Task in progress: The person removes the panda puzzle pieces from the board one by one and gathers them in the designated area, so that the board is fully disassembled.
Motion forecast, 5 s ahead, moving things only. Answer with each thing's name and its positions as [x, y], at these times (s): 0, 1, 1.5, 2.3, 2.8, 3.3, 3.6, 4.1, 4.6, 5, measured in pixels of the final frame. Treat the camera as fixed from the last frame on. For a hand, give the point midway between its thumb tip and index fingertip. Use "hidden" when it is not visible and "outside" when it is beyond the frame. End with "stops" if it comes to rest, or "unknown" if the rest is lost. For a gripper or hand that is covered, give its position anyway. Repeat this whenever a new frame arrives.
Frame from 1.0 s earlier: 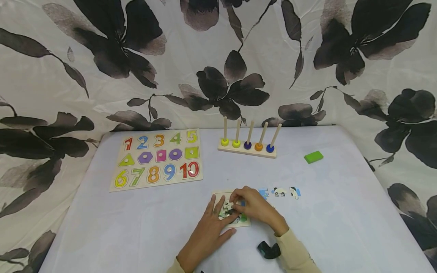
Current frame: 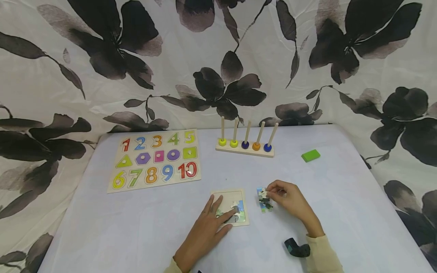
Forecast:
black and white panda body puzzle piece: [265, 200] [281, 207] stops
blue-edged panda arm puzzle piece: [239, 206] [239, 206] [239, 206] [239, 206] [239, 207] [238, 208] [238, 208] [251, 201] [270, 195] [288, 199]
right hand: [259, 192] [275, 200] [276, 199] [242, 197] [236, 201] [235, 201] [235, 202] [247, 195] [266, 190] [284, 193]

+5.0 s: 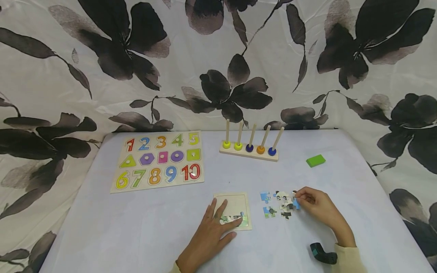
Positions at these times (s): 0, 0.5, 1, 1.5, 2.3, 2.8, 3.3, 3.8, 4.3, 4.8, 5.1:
blue-edged panda arm puzzle piece: [293, 204] [302, 211] stops
light green corner puzzle piece: [224, 220] [224, 220] [224, 220] [224, 220] [224, 220] [222, 220] [222, 220] [221, 221] [222, 221] [234, 212] [255, 211]
right hand: [288, 198] [296, 204] [297, 204] [291, 199] [234, 205] [217, 212] [219, 211] [217, 212] [217, 214] [230, 205] [249, 204]

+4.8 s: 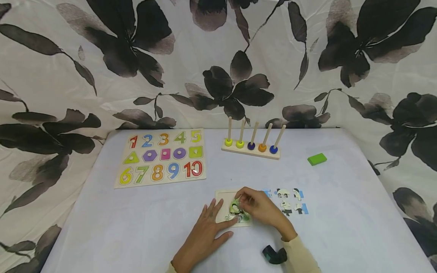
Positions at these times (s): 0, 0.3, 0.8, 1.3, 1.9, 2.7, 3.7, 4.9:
light green corner puzzle piece: [235, 208] [256, 207] [275, 218] [276, 226] [275, 227] hidden hidden hidden
right hand: [231, 201] [251, 201] [271, 212] [270, 221] [271, 222] [242, 207] [232, 211] [230, 215]

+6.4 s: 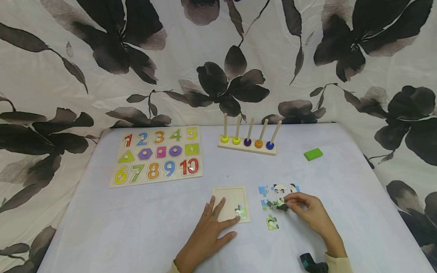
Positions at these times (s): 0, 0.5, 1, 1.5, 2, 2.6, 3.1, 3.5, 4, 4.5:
black and green panda legs puzzle piece: [280, 205] [288, 220] stops
right hand: [277, 200] [282, 213] [282, 215] [280, 210] [239, 204] [235, 206] stops

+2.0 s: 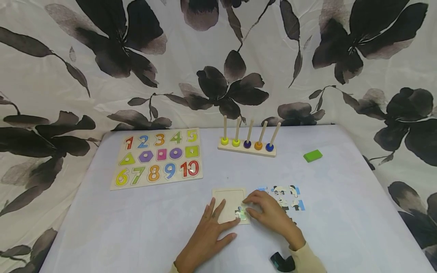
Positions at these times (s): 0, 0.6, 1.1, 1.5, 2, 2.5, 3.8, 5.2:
green and blue corner puzzle piece: [241, 214] [241, 214] [240, 215] [240, 215] [240, 215] [240, 215] [240, 215] [304, 215]
right hand: [240, 206] [235, 208] [233, 208] [234, 207] [234, 207] [233, 207] [233, 209] [294, 205]

